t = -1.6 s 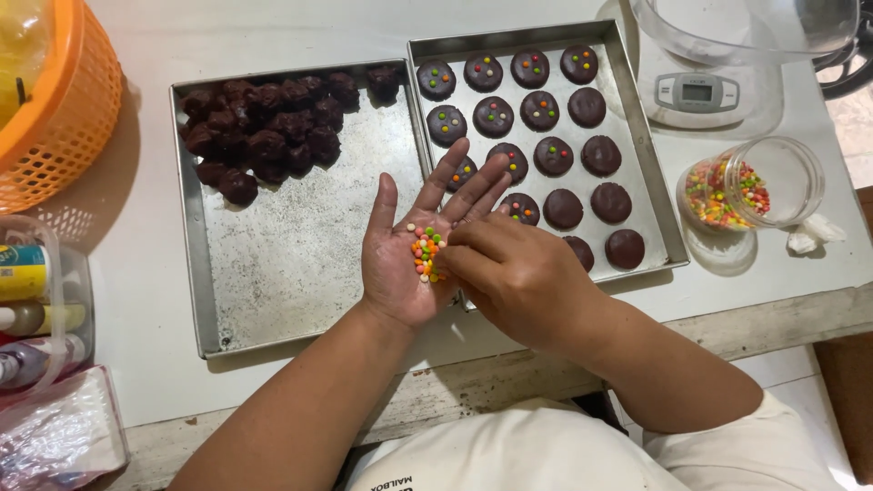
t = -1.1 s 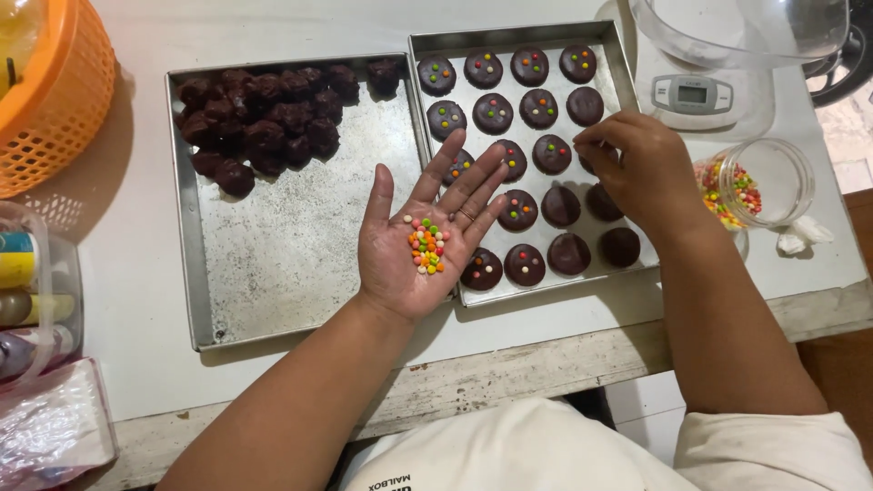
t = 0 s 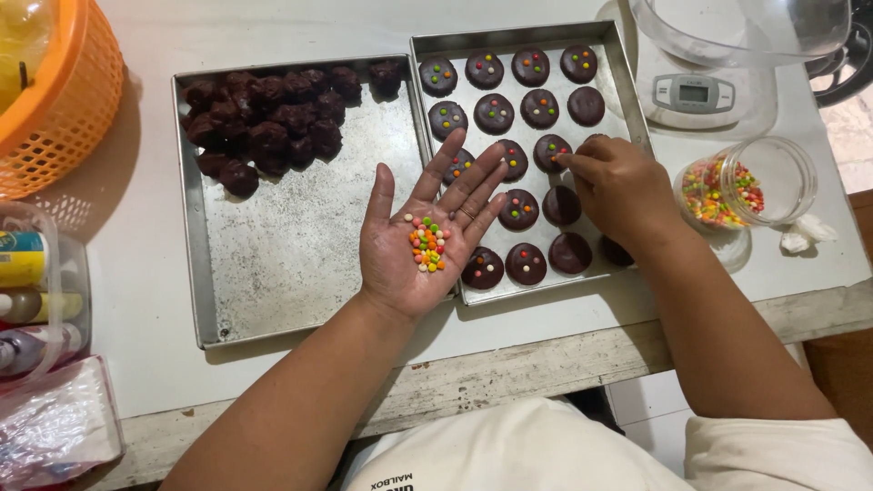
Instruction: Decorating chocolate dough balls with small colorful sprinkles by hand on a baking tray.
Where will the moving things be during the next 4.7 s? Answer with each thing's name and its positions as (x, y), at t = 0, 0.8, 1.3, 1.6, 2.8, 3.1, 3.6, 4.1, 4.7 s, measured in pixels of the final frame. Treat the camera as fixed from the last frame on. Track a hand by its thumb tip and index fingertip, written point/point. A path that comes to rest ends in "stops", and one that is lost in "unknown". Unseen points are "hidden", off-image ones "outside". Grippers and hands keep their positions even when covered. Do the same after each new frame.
left hand: (385, 161)/(461, 134) (381, 159)/(457, 130) (392, 163)/(472, 141) (398, 166)/(477, 144) (371, 157)/(444, 128) (372, 159)/(445, 129) (373, 160)/(445, 130) (372, 157)/(448, 129) (394, 163)/(474, 139)
right hand: (581, 169)/(562, 161) (487, 216)/(481, 203) (449, 229)/(439, 218) (450, 232)/(447, 229) (570, 191)/(571, 192) (570, 192)/(571, 199) (586, 208)/(568, 198) (594, 189)/(574, 178) (550, 212)/(543, 205)

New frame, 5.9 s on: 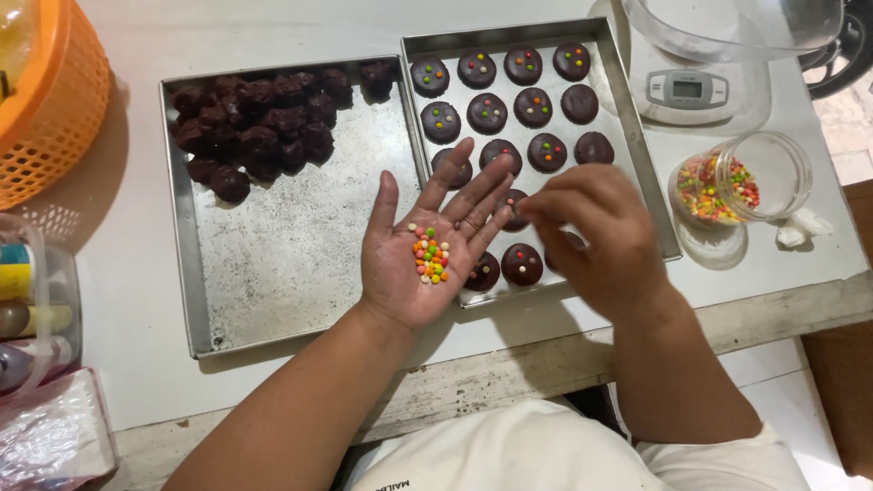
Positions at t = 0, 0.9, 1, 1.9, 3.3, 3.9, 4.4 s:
right hand: (526, 212)/(529, 208) (582, 201)/(580, 206) (583, 202)/(579, 205) (585, 205)/(569, 195) (582, 199)/(583, 201) (571, 210)/(567, 208) (588, 218)/(566, 217)

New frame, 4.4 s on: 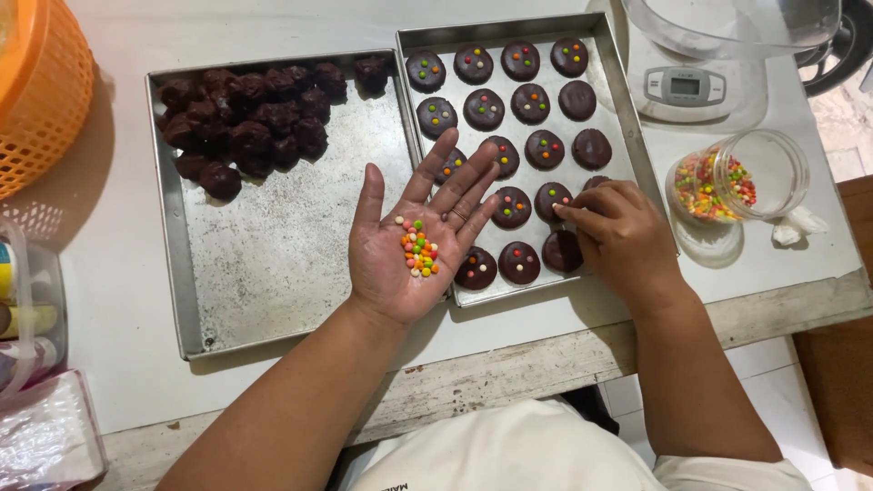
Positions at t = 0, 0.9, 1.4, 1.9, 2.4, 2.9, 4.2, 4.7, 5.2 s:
handful of colorful sprinkles: (419, 248) (434, 258) (433, 258) (421, 248) (422, 248) (422, 249) (427, 253) (430, 255) (418, 249)
left hand: (374, 162)/(454, 132) (400, 167)/(486, 144) (403, 168)/(483, 146) (381, 162)/(460, 135) (383, 161)/(461, 135) (383, 162)/(464, 137) (389, 166)/(474, 143) (397, 168)/(481, 145) (377, 163)/(459, 135)
right hand: (580, 211)/(558, 209) (494, 224)/(467, 219) (484, 230)/(486, 223) (575, 237)/(576, 234) (576, 235)/(572, 229) (589, 246)/(565, 236) (448, 260)/(445, 245) (444, 256)/(445, 253) (567, 244)/(568, 239)

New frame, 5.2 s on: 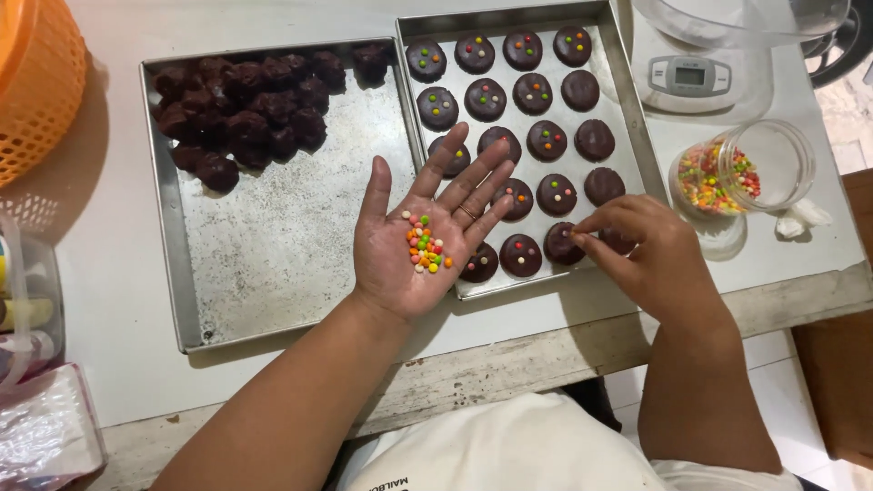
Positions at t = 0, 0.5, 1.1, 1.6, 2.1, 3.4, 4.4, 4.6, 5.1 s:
right hand: (574, 239)/(575, 234) (576, 254)/(579, 250) (576, 247)/(581, 241) (587, 221)/(589, 218) (474, 254)/(470, 248) (591, 223)/(594, 218) (566, 249)/(566, 248) (563, 248)/(562, 247) (561, 247)/(567, 242)

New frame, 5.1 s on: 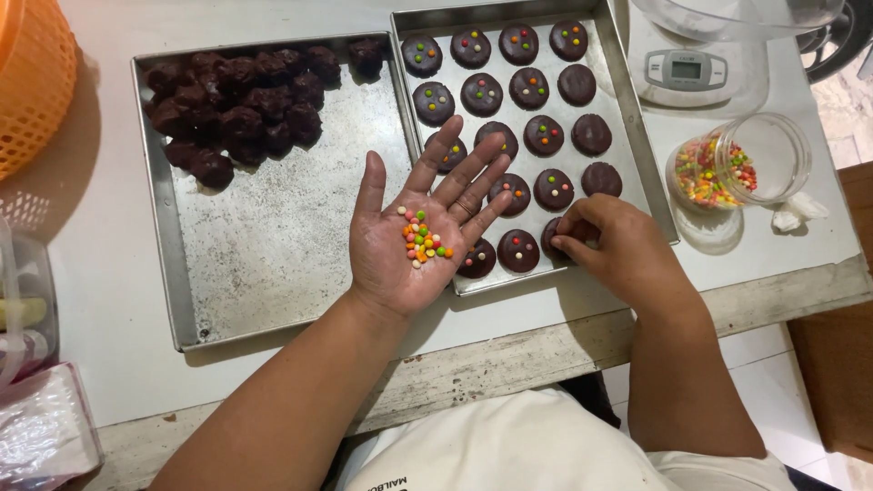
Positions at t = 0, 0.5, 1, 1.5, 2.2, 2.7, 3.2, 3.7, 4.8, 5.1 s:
left hand: (375, 151)/(457, 123) (377, 153)/(461, 123) (381, 151)/(467, 124) (387, 153)/(475, 128) (373, 149)/(455, 120) (374, 146)/(459, 117) (377, 148)/(463, 121) (378, 149)/(466, 122) (367, 145)/(457, 115) (369, 147)/(460, 115)
right hand: (559, 243)/(565, 238) (619, 195)/(620, 192) (464, 258)/(461, 249) (461, 256)/(459, 251) (675, 132)/(688, 125) (749, 134)/(749, 120) (438, 241)/(439, 239) (433, 239)/(434, 238) (459, 226)/(450, 219) (459, 219)/(451, 217)

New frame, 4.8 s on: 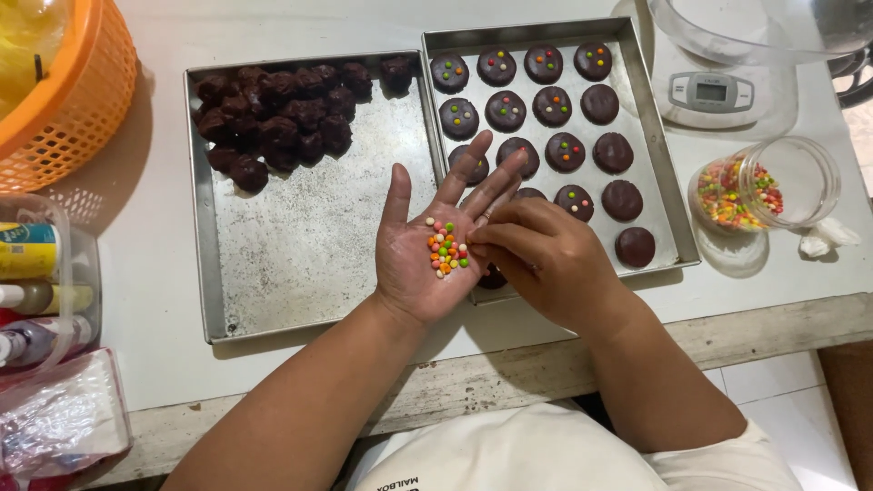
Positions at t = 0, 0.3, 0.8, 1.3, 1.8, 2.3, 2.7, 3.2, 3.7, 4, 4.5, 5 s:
right hand: (483, 243)/(474, 236) (483, 236)/(475, 234) (528, 196)/(530, 187) (614, 88)/(619, 86) (611, 92)/(613, 90) (624, 107)/(604, 94) (553, 127)/(548, 117) (475, 238)/(454, 240) (468, 250)/(466, 244) (478, 252)/(476, 246) (479, 242)/(469, 230) (491, 215)/(487, 213)

